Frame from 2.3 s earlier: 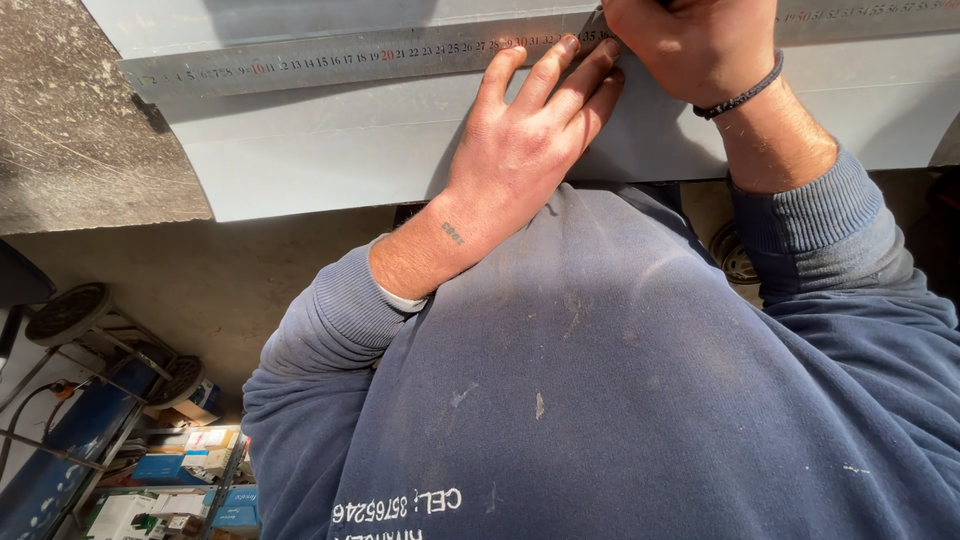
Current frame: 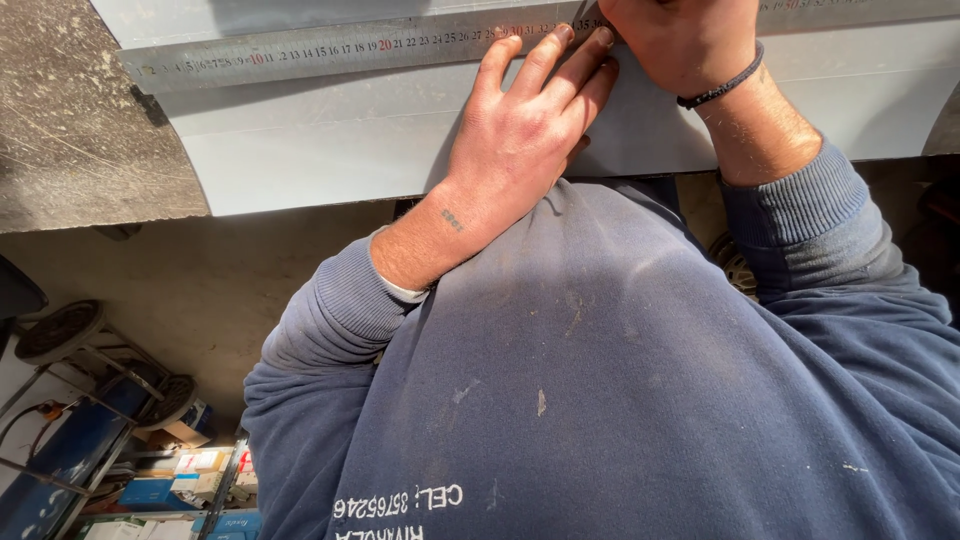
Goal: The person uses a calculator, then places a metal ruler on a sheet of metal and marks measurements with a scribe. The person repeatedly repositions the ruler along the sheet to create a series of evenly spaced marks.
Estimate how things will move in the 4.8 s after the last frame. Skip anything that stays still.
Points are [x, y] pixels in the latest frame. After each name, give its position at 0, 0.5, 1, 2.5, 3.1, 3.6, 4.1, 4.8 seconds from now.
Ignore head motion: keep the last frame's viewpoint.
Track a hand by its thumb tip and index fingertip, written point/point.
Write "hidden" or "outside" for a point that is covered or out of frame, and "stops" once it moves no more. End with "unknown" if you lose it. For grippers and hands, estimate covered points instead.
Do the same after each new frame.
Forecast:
left hand: [578, 115]/[598, 64] [584, 137]/[611, 60] [586, 139]/[616, 59] [659, 147]/[714, 91] [663, 149]/[708, 94] [658, 154]/[707, 96] [659, 146]/[709, 93] [658, 143]/[709, 93]

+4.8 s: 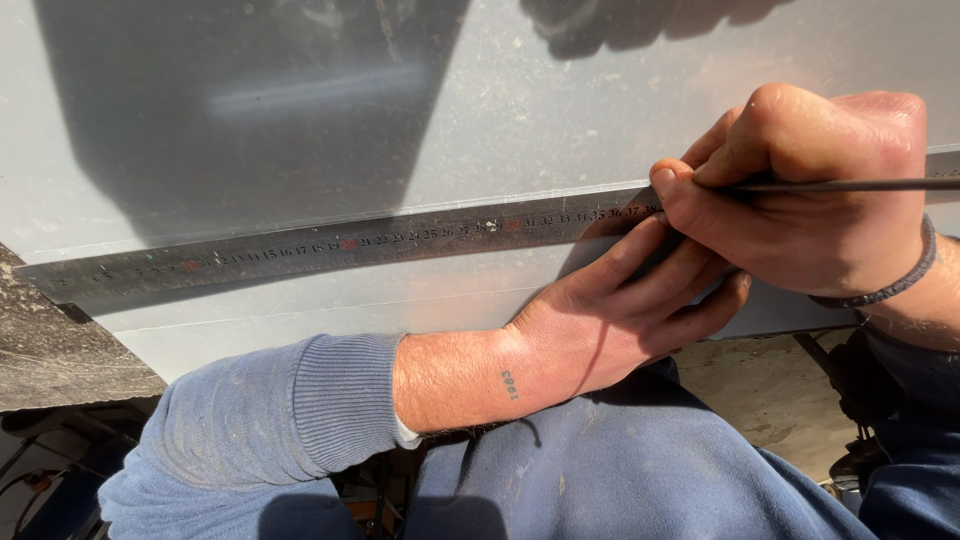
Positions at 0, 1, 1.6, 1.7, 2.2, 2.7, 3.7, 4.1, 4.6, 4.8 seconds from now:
long nail-like metal scribe: [795, 187] [796, 198] [795, 191] [801, 195] outside outside outside [916, 137] [901, 138] [906, 140]
left hand: [667, 315]/[732, 275] [662, 305]/[727, 278] [665, 318]/[723, 276] [667, 323]/[726, 277] [669, 355]/[746, 288] [680, 358]/[751, 287] [672, 343]/[736, 272] stops
right hand: [665, 168]/[727, 192] [661, 167]/[721, 191] [651, 169]/[712, 187] [651, 170]/[712, 187] [909, 14]/outside outside [712, 150]/[776, 143] [706, 148]/[779, 163] [700, 150]/[768, 166] [703, 152]/[768, 169]

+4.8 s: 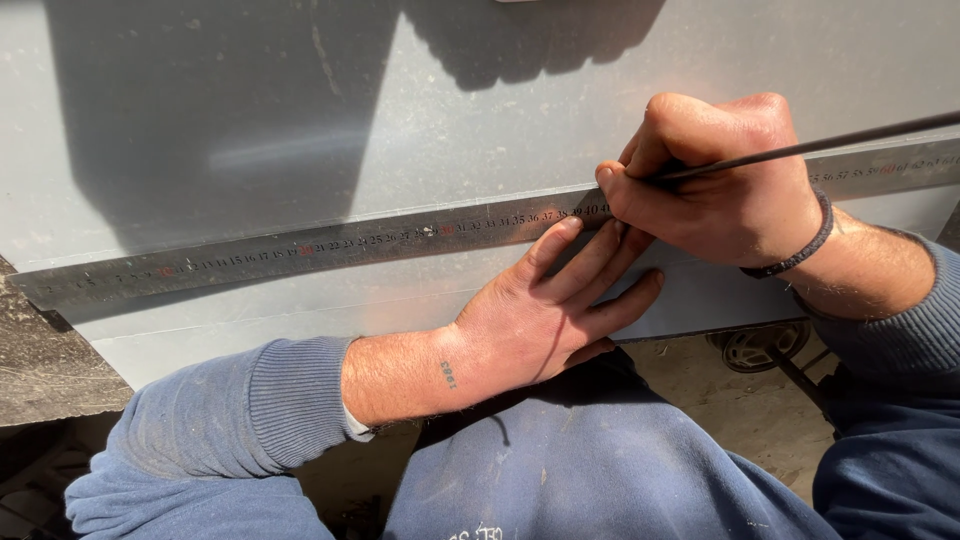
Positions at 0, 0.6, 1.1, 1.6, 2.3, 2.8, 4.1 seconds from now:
long nail-like metal scribe: [746, 159] [742, 163] [745, 167] [749, 163] [752, 165] [756, 158] [572, 161]
right hand: [606, 172]/[654, 184] [603, 172]/[650, 183] [603, 170]/[654, 183] [606, 169]/[655, 177] [606, 173]/[653, 185] [608, 171]/[656, 178] [454, 208]/[500, 200]

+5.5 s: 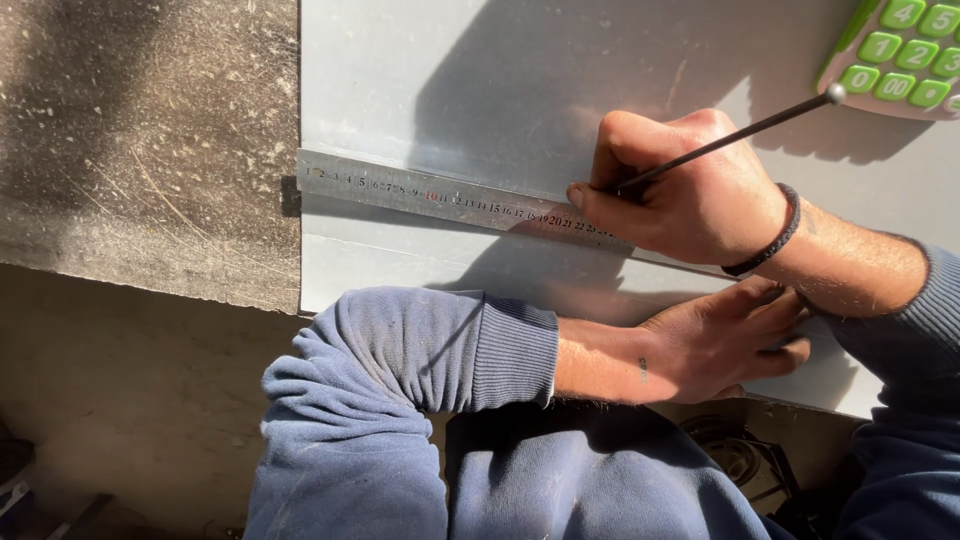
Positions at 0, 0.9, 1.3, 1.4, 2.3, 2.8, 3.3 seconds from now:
long nail-like metal scribe: [702, 150] [608, 133] [559, 130] [557, 129] [497, 123] [466, 116] [474, 70]
left hand: [736, 397]/[807, 340] [747, 377]/[794, 336] [776, 377]/[810, 345] [778, 375]/[809, 347] [851, 379]/[877, 357] [850, 372]/[882, 363] [843, 369]/[868, 355]
right hand: [579, 200]/[623, 185] [511, 196]/[543, 178] [470, 199]/[500, 179] [465, 200]/[495, 177] [420, 203]/[447, 176] [401, 197]/[428, 169] [392, 175]/[423, 143]

